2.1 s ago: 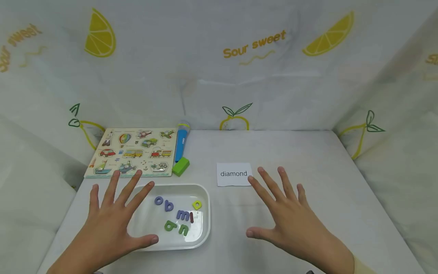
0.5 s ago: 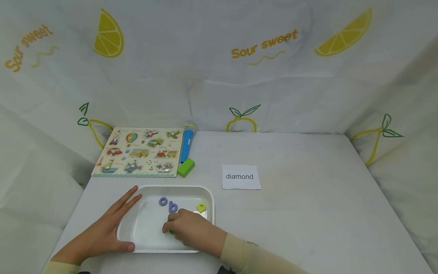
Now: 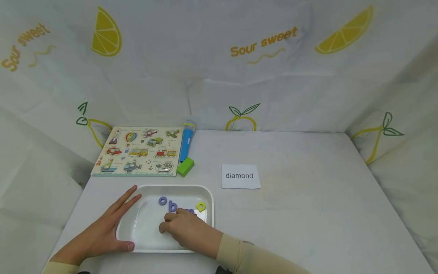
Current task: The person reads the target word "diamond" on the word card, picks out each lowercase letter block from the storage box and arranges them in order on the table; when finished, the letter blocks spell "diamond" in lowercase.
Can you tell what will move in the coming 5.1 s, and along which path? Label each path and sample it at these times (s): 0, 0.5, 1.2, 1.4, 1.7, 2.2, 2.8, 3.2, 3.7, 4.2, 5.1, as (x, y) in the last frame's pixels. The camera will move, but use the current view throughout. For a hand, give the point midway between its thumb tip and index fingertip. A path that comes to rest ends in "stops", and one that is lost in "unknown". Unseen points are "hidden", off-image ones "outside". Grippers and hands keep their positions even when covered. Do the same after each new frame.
green letter d block: (171, 231) (170, 231) (232, 207) (228, 208) (225, 206) stops
right hand: (171, 235) (169, 230) (236, 205) (231, 205) (228, 203) (228, 207) (224, 204) (196, 224) (188, 223) (190, 225) (186, 224)

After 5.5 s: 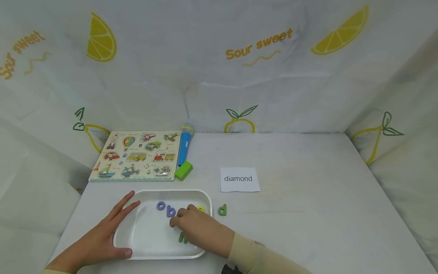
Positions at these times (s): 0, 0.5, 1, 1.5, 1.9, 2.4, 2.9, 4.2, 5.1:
dark red letter i block: hidden (209, 204) (236, 208) (233, 211) (232, 209) stops
right hand: (182, 231) (211, 205) (237, 200) (235, 205) (234, 210) (227, 210) (230, 207) (191, 216) (189, 214)

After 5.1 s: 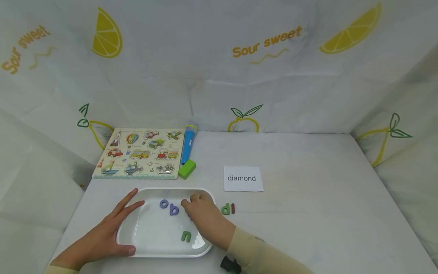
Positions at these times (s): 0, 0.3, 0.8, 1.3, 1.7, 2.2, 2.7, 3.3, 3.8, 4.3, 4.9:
yellow letter a block: hidden (197, 209) (230, 198) (243, 201) (241, 209) stops
purple letter m block: (193, 212) (193, 212) (193, 212) (193, 212) (193, 212) (193, 212) (193, 212) (189, 213) hidden hidden (227, 205)
right hand: (192, 213) (193, 211) (231, 195) (247, 197) (245, 203) (244, 207) (225, 206) (186, 215) (189, 212) (180, 222) (228, 206)

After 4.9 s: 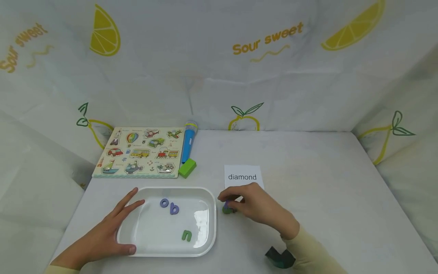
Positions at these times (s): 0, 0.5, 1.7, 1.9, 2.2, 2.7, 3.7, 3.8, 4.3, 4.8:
purple letter m block: (227, 205) (251, 206) stops
purple letter o block: (164, 203) (164, 203) (164, 203) (164, 203) (164, 203) (164, 203) hidden hidden (167, 208) (244, 193)
right hand: (228, 205) (252, 203) (245, 207) (244, 206) (226, 206) (176, 218) (162, 216) (163, 216) (166, 215) (244, 199)

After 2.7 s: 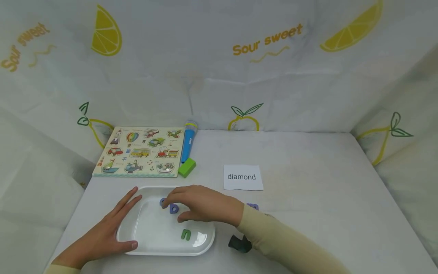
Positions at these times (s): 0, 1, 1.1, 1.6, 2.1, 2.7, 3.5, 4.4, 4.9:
purple letter o block: (163, 202) hidden hidden (167, 207) (244, 193) (265, 208) stops
right hand: (175, 217) (162, 215) (162, 215) (166, 214) (244, 198) (267, 211) (262, 210) (183, 241) (181, 237)

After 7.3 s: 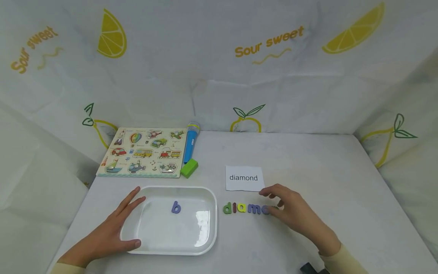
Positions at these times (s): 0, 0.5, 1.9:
right hand: (268, 204) (198, 218) (174, 223)

